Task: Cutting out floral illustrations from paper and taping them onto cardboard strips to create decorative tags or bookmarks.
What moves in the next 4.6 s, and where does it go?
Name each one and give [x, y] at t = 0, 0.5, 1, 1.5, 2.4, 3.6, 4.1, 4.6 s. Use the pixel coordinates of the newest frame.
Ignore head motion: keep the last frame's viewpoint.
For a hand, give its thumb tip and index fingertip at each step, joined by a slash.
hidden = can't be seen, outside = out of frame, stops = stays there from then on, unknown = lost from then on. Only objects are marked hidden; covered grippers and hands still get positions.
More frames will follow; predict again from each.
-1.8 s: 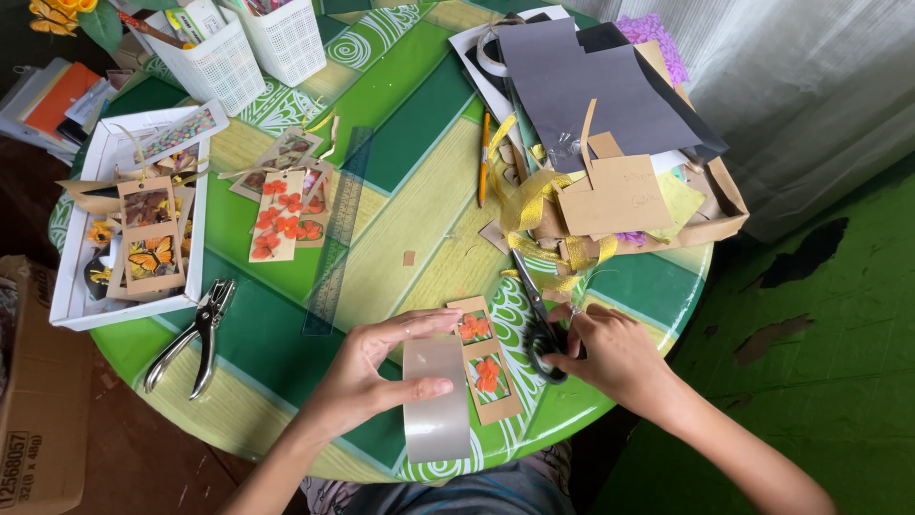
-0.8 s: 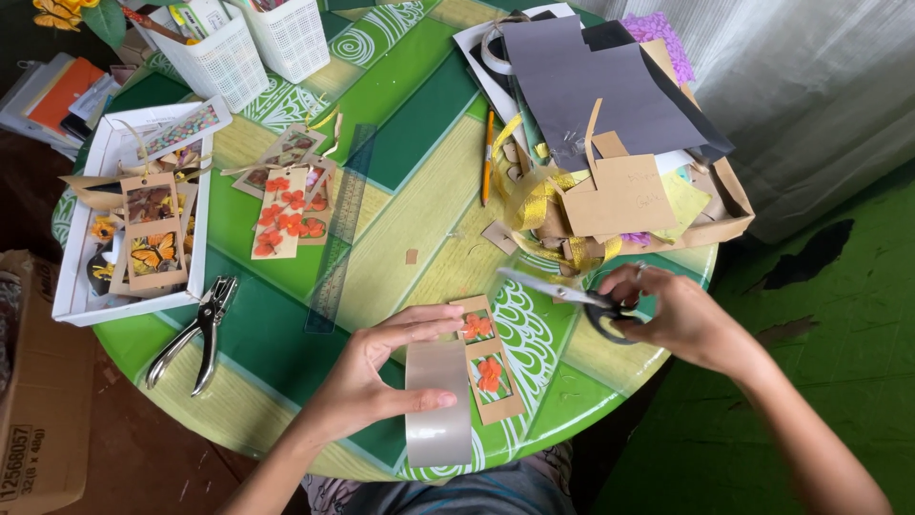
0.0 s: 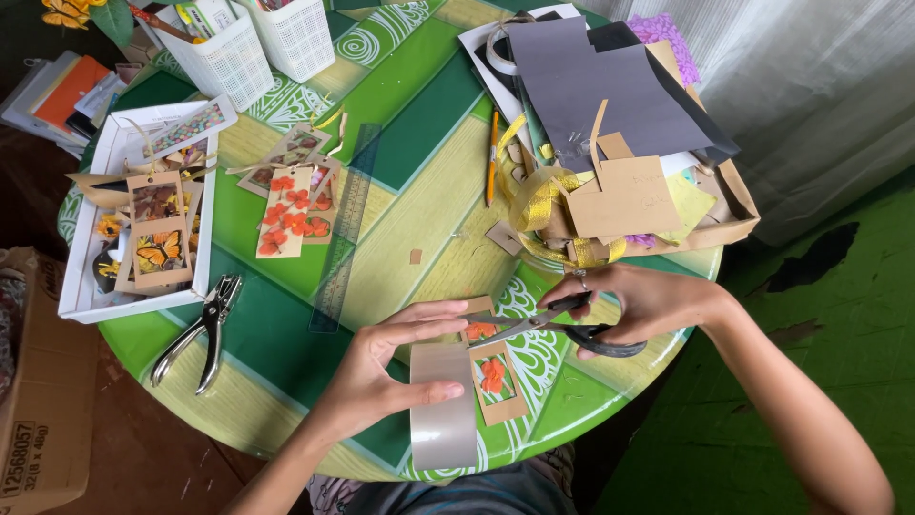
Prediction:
black-handled scissors: [550, 325] [564, 309] [556, 321] [549, 331] [528, 336] [513, 331] [503, 330] [587, 264]
left hand: [463, 392]/[473, 327] [463, 389]/[468, 325] [463, 389]/[468, 323] [462, 387]/[466, 324] [462, 394]/[469, 329] [463, 393]/[471, 333] [462, 397]/[467, 321] [459, 403]/[454, 288]
right hand: [580, 357]/[541, 308] [610, 347]/[559, 294] [603, 348]/[555, 301] [605, 346]/[545, 314] [571, 341]/[517, 326] [551, 339]/[503, 322] [542, 334]/[497, 317] [613, 287]/[604, 252]

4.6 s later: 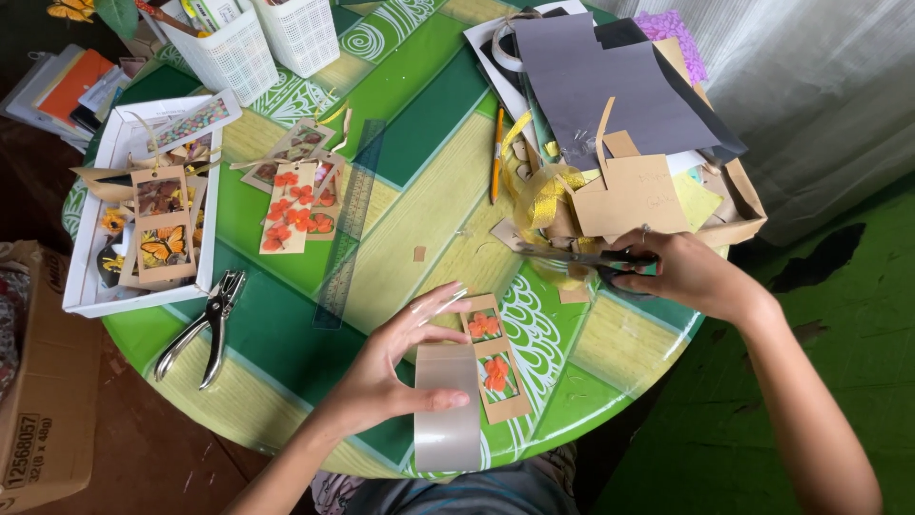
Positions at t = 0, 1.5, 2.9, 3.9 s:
roll of clear tape: [446, 408] [445, 410] [368, 276] [364, 272]
piece of clear tape: [440, 302] [507, 173] [488, 324] [510, 351]
left hand: [465, 400]/[460, 285] [460, 410]/[468, 323] [400, 313]/[381, 287] [513, 377]/[506, 328]
right hand: [618, 286]/[610, 250] [530, 176]/[527, 187] [492, 331]/[484, 278] [537, 374]/[521, 351]

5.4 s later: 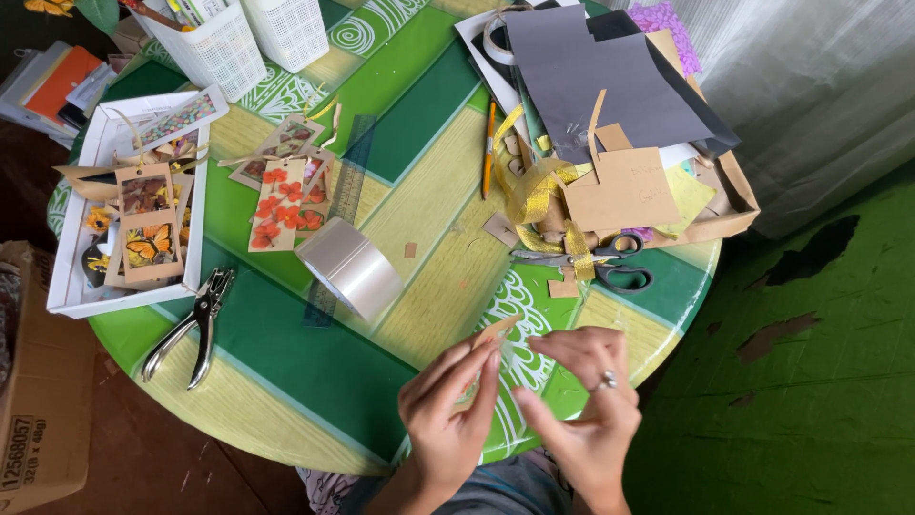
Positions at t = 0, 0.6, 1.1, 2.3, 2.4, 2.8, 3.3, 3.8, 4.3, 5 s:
cardboard bookmark with two orange flower windows: [479, 348] [467, 360] [482, 339] [478, 341] [482, 342] [492, 360] [461, 310] [476, 303] [487, 282] [471, 265]
piece of clear tape: [512, 348] [501, 340] [491, 332] [495, 348] [498, 351] [508, 352] [499, 344] [484, 329] [487, 323] [490, 323]
left hand: [496, 360]/[496, 346] [498, 354]/[497, 349] [465, 345]/[467, 310] [456, 358]/[459, 312] [475, 360]/[468, 313] [523, 390]/[491, 331] [467, 366]/[410, 291] [459, 327]/[473, 314] [460, 329]/[470, 272] [467, 322]/[444, 261]
right hand: [510, 384]/[530, 346] [513, 348]/[505, 339] [529, 368]/[529, 319] [550, 385]/[542, 334] [550, 390]/[541, 336] [555, 387]/[550, 332] [560, 385]/[554, 342] [513, 343]/[503, 326] [513, 339]/[532, 252] [527, 378]/[530, 361]

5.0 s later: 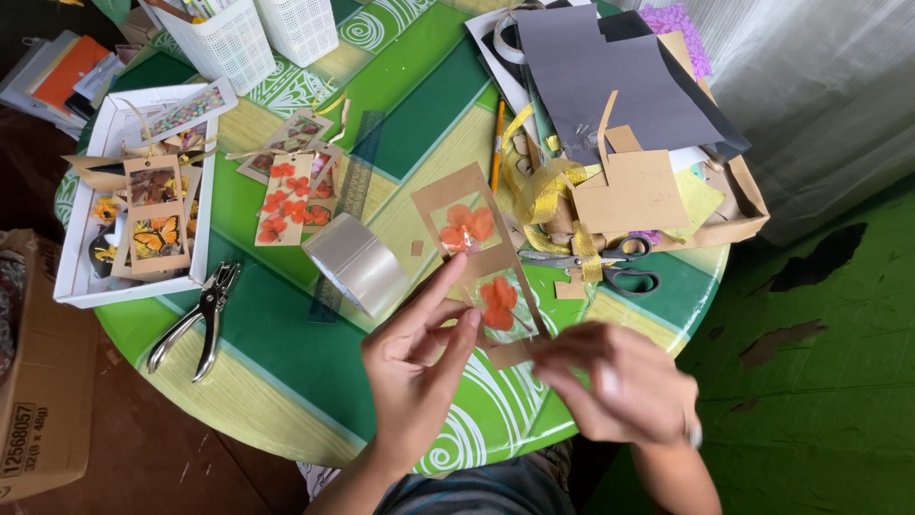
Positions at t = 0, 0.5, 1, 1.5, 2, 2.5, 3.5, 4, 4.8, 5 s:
cardboard bookmark with two orange flower windows: [483, 263] [498, 355] [502, 362] [507, 357] [507, 357] [505, 356] [512, 391] [516, 390] [513, 382] [513, 382]
piece of clear tape: [500, 322] [497, 367] [512, 355] [509, 358] [510, 360] [509, 362] [529, 369] [522, 400] [530, 411] [534, 405]
left hand: [478, 320]/[456, 259] [493, 372]/[493, 319] [498, 359]/[505, 355] [503, 376]/[509, 369] [508, 380]/[497, 367] [512, 384]/[484, 326] [468, 409]/[455, 397] [467, 405]/[466, 391] [516, 414]/[520, 412] [516, 420]/[519, 422]
right hand: [536, 377]/[538, 360] [577, 361]/[592, 298] [536, 364]/[533, 319] [535, 393]/[530, 330] [520, 379]/[507, 327] [530, 373]/[513, 332] [561, 362]/[557, 354] [550, 410]/[551, 398] [549, 425]/[558, 410] [559, 398]/[567, 394]

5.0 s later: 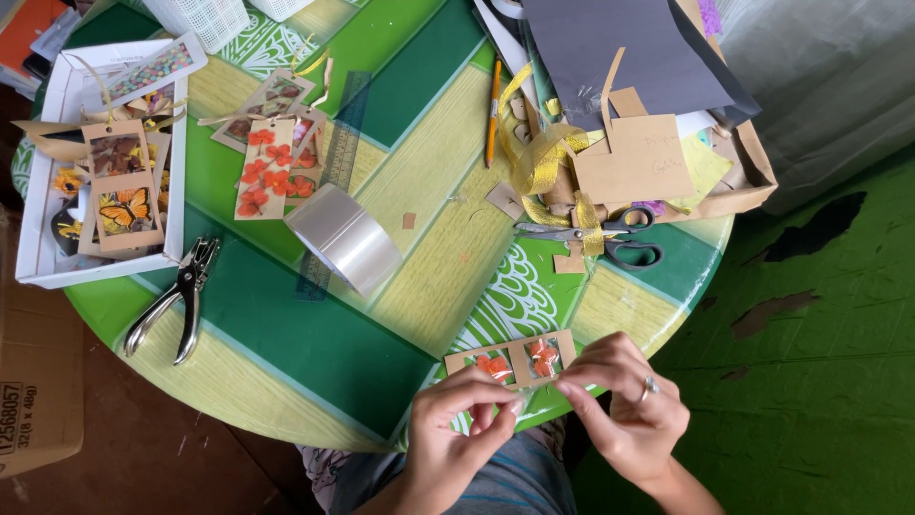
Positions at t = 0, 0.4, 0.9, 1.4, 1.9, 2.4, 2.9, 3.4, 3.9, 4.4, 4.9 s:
piece of clear tape: [535, 389] [582, 352] [555, 366] [510, 365] [500, 366] [502, 369] [499, 370] [490, 363] stops
left hand: [516, 404]/[520, 406] [429, 381]/[426, 397] [77, 437]/[98, 418] [375, 414]/[384, 406] [470, 386]/[472, 374] [481, 386]/[486, 378] [484, 382]/[485, 372] [483, 378]/[481, 357] [480, 375]/[480, 355] [485, 375]/[481, 349] [488, 377]/[485, 353]
right hand: [562, 382]/[570, 378] [610, 357]/[622, 357] [581, 364]/[588, 361] [538, 363]/[532, 352] [523, 360]/[523, 325] [528, 365]/[534, 345] [527, 384]/[512, 373] [511, 374]/[498, 356] stops

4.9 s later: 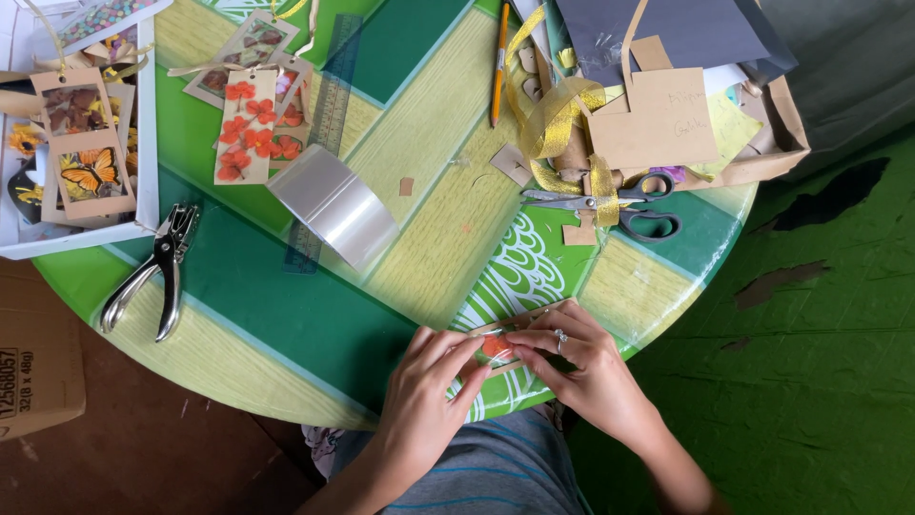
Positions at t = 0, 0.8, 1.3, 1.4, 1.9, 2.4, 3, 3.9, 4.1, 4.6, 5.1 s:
right hand: [515, 357]/[503, 335] [522, 361]/[511, 341] [522, 365]/[511, 343] [518, 364]/[508, 342] [518, 361]/[507, 343] [520, 355]/[507, 335] [518, 356]/[505, 336] [517, 354]/[504, 333] [516, 356]/[503, 332] [521, 365]/[511, 325] [540, 345]/[535, 341]

